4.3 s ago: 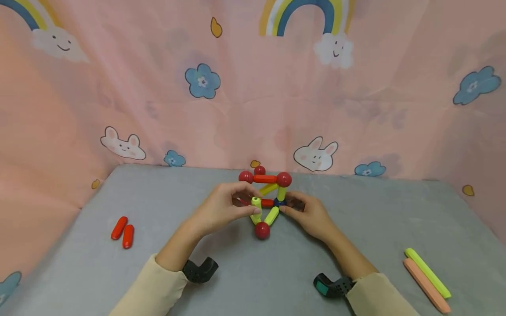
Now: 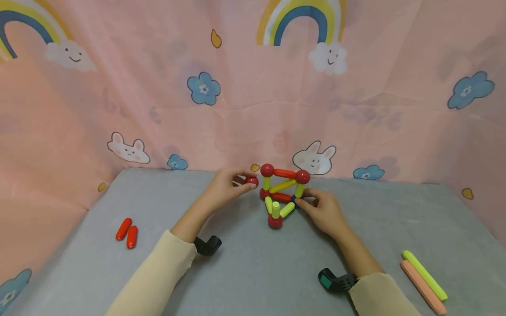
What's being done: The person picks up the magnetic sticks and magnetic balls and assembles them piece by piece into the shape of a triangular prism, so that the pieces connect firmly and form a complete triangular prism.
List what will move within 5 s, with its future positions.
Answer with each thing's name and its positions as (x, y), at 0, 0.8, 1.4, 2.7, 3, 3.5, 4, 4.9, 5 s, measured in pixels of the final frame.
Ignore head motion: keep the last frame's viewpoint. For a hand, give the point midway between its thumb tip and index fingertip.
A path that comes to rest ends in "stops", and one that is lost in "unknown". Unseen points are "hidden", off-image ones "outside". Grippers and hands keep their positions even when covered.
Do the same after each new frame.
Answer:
magnetic stick and ball structure: (282, 194) (277, 192) (273, 192) stops
red magnetic ball: (252, 182) (266, 192) (269, 199) stops
short red magnetic stick: (132, 237) (132, 237) (132, 237) (132, 237) (132, 237) (132, 238) (143, 229) (226, 180) (234, 176)
left hand: (264, 180) (276, 192) (277, 200) (180, 183) (152, 201) (148, 223) (160, 223) (235, 170) (242, 168)
right hand: (304, 197) (297, 194) (292, 196) stops

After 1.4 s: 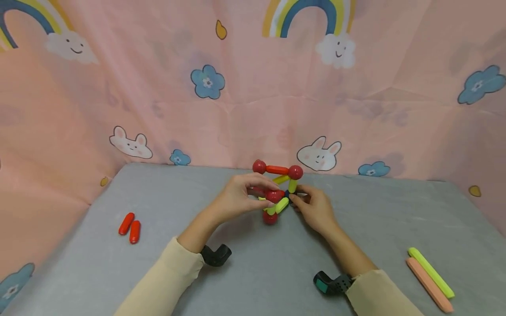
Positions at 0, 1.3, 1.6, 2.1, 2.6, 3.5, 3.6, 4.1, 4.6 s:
short red magnetic stick: (135, 232) (135, 232) (135, 232) (135, 234) (146, 224) (230, 175) (239, 172) (255, 179) (262, 182)
left hand: (282, 196) (183, 179) (155, 197) (151, 219) (163, 219) (239, 166) (246, 164) (262, 172) (267, 175)

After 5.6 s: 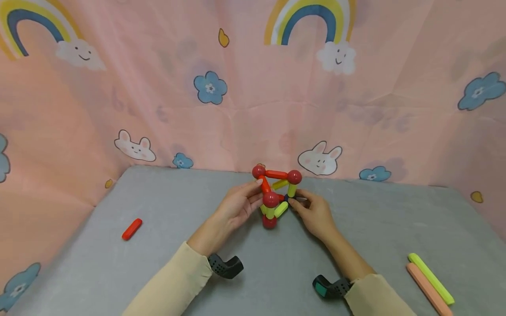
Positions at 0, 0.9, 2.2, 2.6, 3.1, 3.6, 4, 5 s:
magnetic stick and ball structure: (275, 195) (272, 194) (261, 194) stops
short yellow-green magnetic stick: (270, 212) (267, 212) (241, 202) stops
red magnetic ball: (271, 199) (266, 200) (239, 187) stops
short red magnetic stick: (265, 185) (262, 185) (251, 179) stops
short red magnetic stick: (132, 229) (132, 229) (132, 229) (132, 229) (132, 229) (132, 229) (136, 222) (205, 189)
left hand: (270, 181) (268, 181) (258, 185) (252, 184) (199, 195) (147, 221) (149, 224) (217, 190)
right hand: (297, 196) (295, 197) (282, 214) (280, 215) unknown

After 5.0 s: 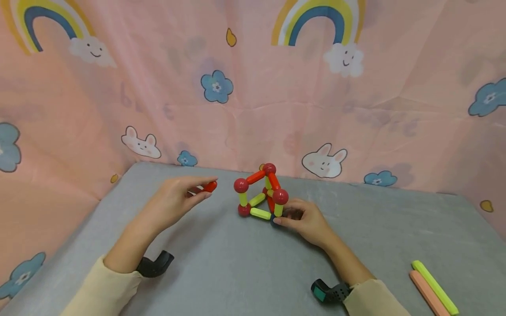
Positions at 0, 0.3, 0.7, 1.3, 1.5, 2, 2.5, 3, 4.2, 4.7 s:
red magnetic ball: (241, 185) (241, 185) (241, 185) hidden hidden hidden hidden hidden hidden (250, 191)
short red magnetic stick: (209, 186) (228, 182) (255, 176) (253, 184) (254, 185) (256, 186) (258, 188) (262, 191) (264, 193) (269, 190)
left hand: (221, 189) (241, 185) (269, 181) (270, 189) (270, 190) (271, 190) (272, 191) (274, 194) (275, 195) (268, 196)
right hand: (283, 216) (283, 216) (283, 217) (284, 217) (285, 217) (284, 217) (284, 217) (284, 217) (286, 210) (290, 205)

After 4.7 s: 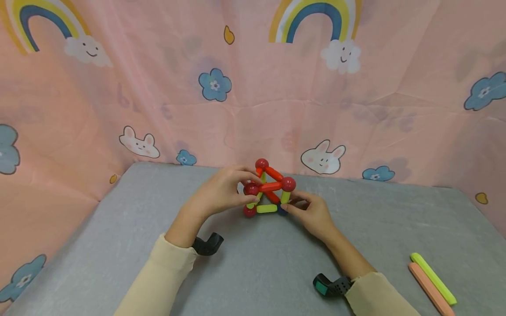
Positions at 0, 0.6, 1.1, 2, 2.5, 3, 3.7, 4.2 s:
short yellow-green magnetic stick: (251, 203) (264, 206) stops
red magnetic ball: (251, 189) (266, 193) stops
short red magnetic stick: (270, 187) (283, 183) stops
long peach magnetic stick: (432, 290) (432, 290) (432, 290) (395, 273) (308, 219) (287, 202) (284, 201) (282, 202)
left hand: (268, 194) (283, 198) (283, 198) (281, 199) (276, 197) (274, 196) (277, 200) (277, 201)
right hand: (290, 201) (311, 196) (377, 237) (403, 276) (319, 223) (298, 207) (292, 203) (298, 205)

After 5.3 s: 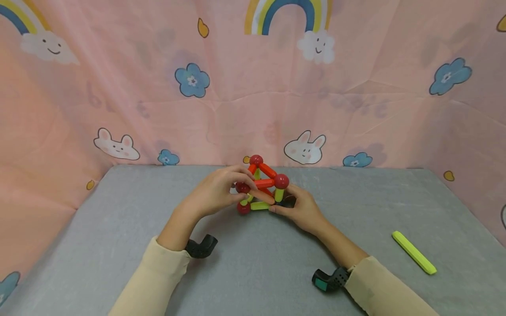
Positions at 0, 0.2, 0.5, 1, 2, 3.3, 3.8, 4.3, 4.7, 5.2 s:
short yellow-green magnetic stick: (244, 201) (247, 203) (257, 204) (268, 201) (282, 185) (282, 185) (282, 185) hidden hidden hidden
red magnetic ball: (242, 186) (247, 188) (258, 190) (271, 187) (284, 172) stops
short red magnetic stick: (251, 169) (251, 169) (252, 171) (259, 180) (267, 176) stops
short red magnetic stick: (264, 183) (266, 182) (272, 179) (273, 173) (270, 163) stops
long peach magnetic stick: (262, 196) (266, 195) (273, 192) hidden hidden hidden hidden hidden hidden hidden
long yellow-green magnetic stick: (414, 253) (414, 253) (414, 253) (414, 253) (414, 253) (368, 225) (299, 204) (269, 191) (265, 190) (264, 189)
left hand: (258, 194) (262, 195) (270, 196) (269, 182) (260, 184) stops
right hand: (278, 199) (282, 195) (289, 191) (278, 191) (302, 194) (366, 224) (307, 202) (278, 192) (273, 192) (271, 190)

